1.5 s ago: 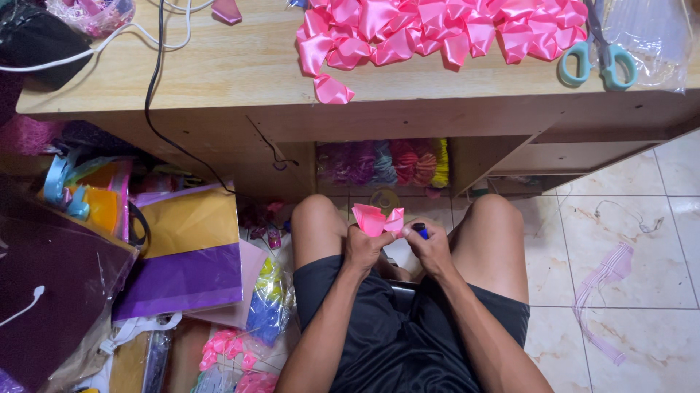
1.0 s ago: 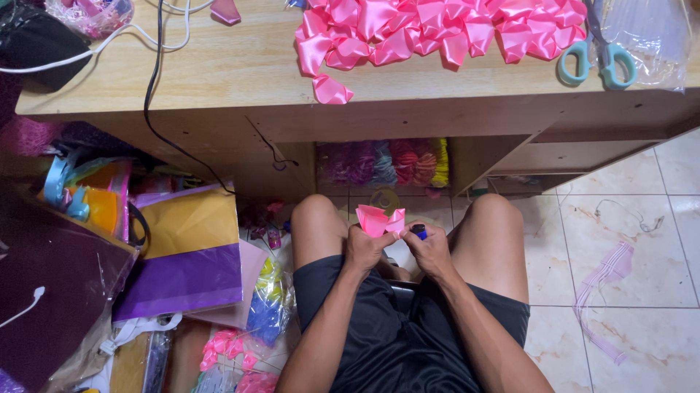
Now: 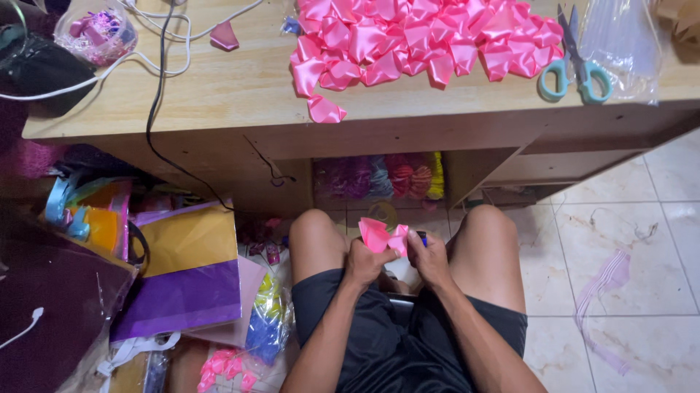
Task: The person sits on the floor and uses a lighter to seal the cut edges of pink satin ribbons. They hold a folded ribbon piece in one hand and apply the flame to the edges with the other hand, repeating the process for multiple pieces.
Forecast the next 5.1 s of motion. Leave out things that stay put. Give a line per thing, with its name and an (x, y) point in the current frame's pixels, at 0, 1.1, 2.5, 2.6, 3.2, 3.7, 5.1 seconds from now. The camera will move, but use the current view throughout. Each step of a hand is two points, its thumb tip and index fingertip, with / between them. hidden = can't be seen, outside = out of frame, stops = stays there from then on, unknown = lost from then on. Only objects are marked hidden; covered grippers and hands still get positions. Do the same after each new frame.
blue lighter: (422, 238) (438, 180) (419, 244) (417, 245) (419, 244) (417, 244) (408, 255)
left hand: (395, 256)/(385, 252) (381, 243)/(384, 249) (391, 242)/(386, 242) (396, 244)/(387, 240) (390, 245)/(385, 237) (393, 252)/(390, 244) (389, 245)/(386, 241)
right hand: (410, 230)/(408, 249) (410, 178)/(409, 176) (396, 241)/(400, 239) (392, 243)/(396, 242) (398, 242)/(399, 245) (396, 245)/(397, 244) (406, 239)/(400, 260)

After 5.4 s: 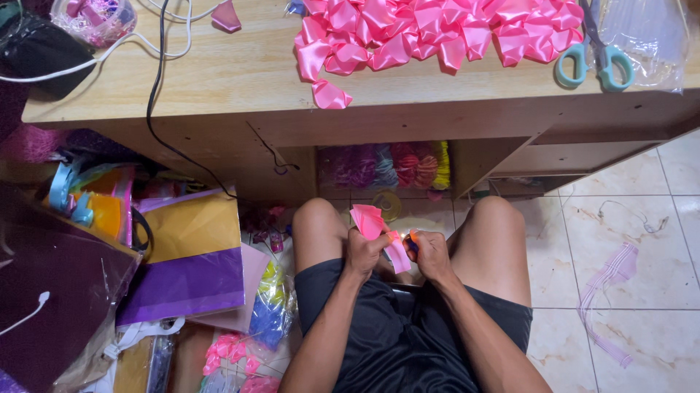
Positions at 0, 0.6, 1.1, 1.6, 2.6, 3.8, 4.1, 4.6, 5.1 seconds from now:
blue lighter: (412, 246) (410, 245) (410, 245) (411, 242) (421, 232) (424, 233) (422, 235) (423, 234) (420, 240)
pink satin ribbon petal: (397, 253) (397, 253) (399, 255) (400, 255) (402, 252) (394, 215) (393, 215) (389, 220) (389, 222)
right hand: (410, 231)/(405, 251) (409, 231)/(405, 252) (410, 231)/(407, 252) (410, 229)/(405, 250) (403, 234)/(407, 238) (399, 228)/(403, 226) (395, 231)/(402, 228) (398, 227)/(405, 221) (395, 239)/(396, 229)

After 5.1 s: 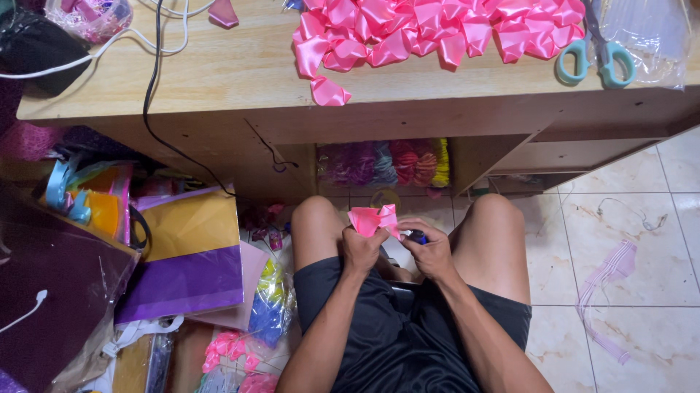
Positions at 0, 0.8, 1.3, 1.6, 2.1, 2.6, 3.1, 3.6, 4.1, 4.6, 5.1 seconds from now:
blue lighter: (419, 237) (425, 230) (415, 239) (415, 237) (413, 239) (413, 238) (413, 236) (420, 234) (421, 232) (424, 230) (436, 218)
pink satin ribbon petal: (388, 219) (393, 220) (388, 220) (389, 220) (391, 221) (392, 221) (392, 222) (396, 223) (397, 223) (398, 224) (408, 226)
left hand: (387, 230)/(377, 235) (394, 236)/(383, 236) (390, 235)/(378, 228) (391, 236)/(379, 225) (391, 237)/(379, 224) (393, 237)/(382, 227) (395, 236)/(384, 228) (395, 240)/(385, 232) stops
right hand: (394, 236)/(395, 227) (400, 231)/(412, 228) (417, 219)/(402, 238) (416, 223)/(404, 239) (411, 225)/(402, 242) (413, 225)/(403, 242) (414, 221)/(404, 239) (401, 232)/(403, 232) (403, 230)/(404, 232) (406, 225)/(407, 235) (416, 214)/(417, 221)

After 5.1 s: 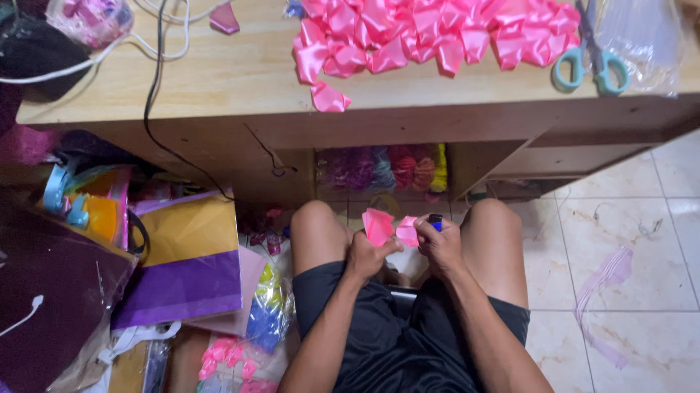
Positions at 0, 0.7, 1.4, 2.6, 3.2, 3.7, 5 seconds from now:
blue lighter: (435, 223) (477, 155) (421, 236) (422, 233) (420, 233) (418, 233) (413, 245)
pink satin ribbon petal: (408, 230) (462, 30) hidden hidden hidden hidden hidden
pink satin ribbon petal: hidden hidden (387, 245) (398, 252) stops
right hand: (415, 219)/(416, 226) (456, 142)/(444, 130) (397, 234)/(401, 227) (404, 230)/(403, 237) (400, 238)/(402, 239) (401, 240)/(401, 240) (411, 232)/(407, 250)

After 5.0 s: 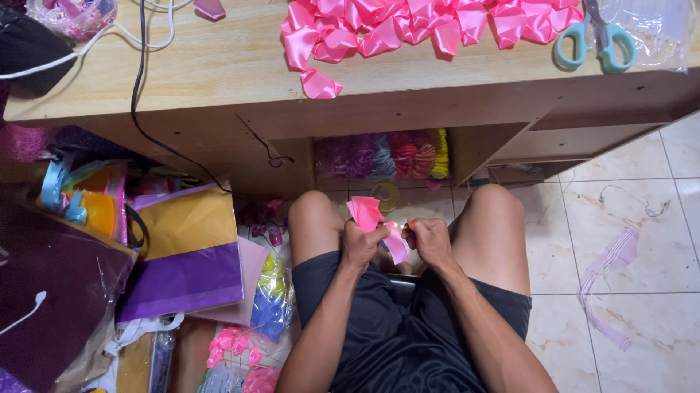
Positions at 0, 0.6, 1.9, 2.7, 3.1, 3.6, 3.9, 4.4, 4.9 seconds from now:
blue lighter: (411, 235) (408, 235) (414, 225) (422, 221) (412, 229) (416, 227) (415, 225) (419, 224) (414, 229)
pink satin ribbon petal: (395, 242) (396, 243) (398, 244) (392, 222) (385, 213) stops
left hand: (391, 228)/(384, 221) (392, 229)/(386, 223) (390, 235)/(385, 228) (381, 229)/(374, 233) (380, 223)/(371, 228) (386, 227)/(374, 226) (387, 229)/(377, 224) stops
right hand: (409, 221)/(405, 240) (406, 222)/(403, 241) (397, 228)/(399, 230) (405, 218)/(406, 210) (393, 227)/(393, 223) (394, 226)/(397, 223) (395, 225)/(399, 221) (399, 222)/(401, 219) (389, 233)/(391, 227)

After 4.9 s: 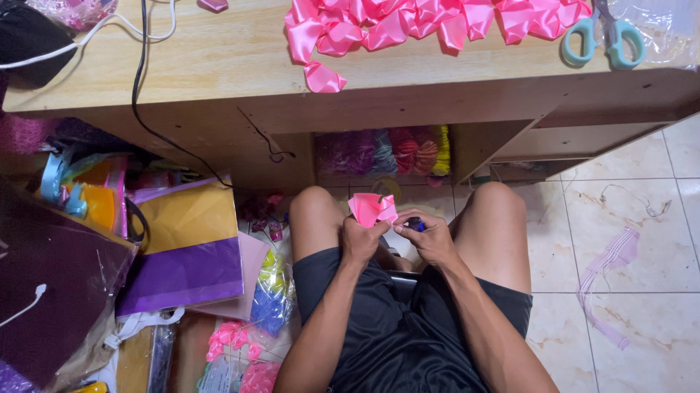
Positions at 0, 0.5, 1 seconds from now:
right hand: (391, 229)/(393, 223) (394, 226)/(403, 208) (400, 222)/(408, 209)

